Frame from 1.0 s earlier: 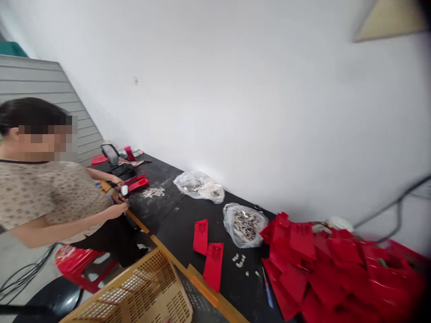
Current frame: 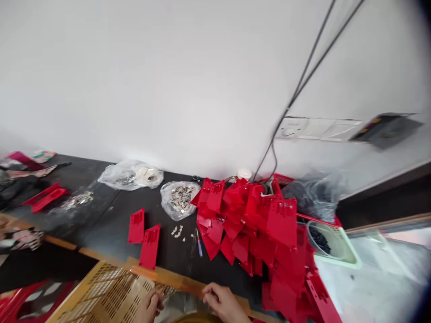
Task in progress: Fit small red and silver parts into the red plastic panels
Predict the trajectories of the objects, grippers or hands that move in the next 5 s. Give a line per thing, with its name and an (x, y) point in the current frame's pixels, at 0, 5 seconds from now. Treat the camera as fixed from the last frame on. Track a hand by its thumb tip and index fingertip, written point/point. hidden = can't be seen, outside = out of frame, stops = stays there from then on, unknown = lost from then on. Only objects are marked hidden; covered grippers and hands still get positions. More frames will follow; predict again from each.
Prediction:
left hand: (164, 288)/(164, 294) (166, 195)/(166, 195)

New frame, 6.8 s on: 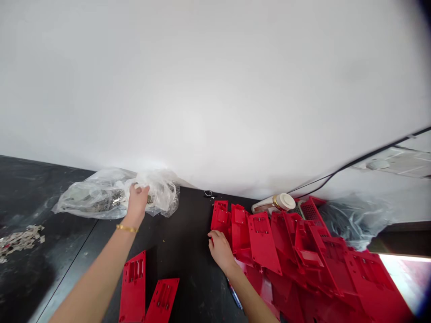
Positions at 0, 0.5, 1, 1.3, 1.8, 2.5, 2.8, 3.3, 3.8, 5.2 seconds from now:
red plastic panel with raised block: (221, 220) (221, 220) (215, 234) (203, 246) (195, 262) outside outside outside outside outside
red slotted plastic panel: (220, 209) (220, 209) (216, 216) (200, 223) (184, 237) stops
left hand: (146, 190)/(135, 184) (207, 224)/(205, 222) (212, 226)/(211, 224) (199, 238)/(199, 237) (187, 251)/(187, 250) (191, 292)/(190, 274) (193, 306)/(194, 291) outside/(200, 305) outside/(196, 318) outside
right hand: (206, 238)/(206, 236) (211, 257)/(205, 249) (212, 301)/(205, 296) (214, 288)/(209, 279) unknown

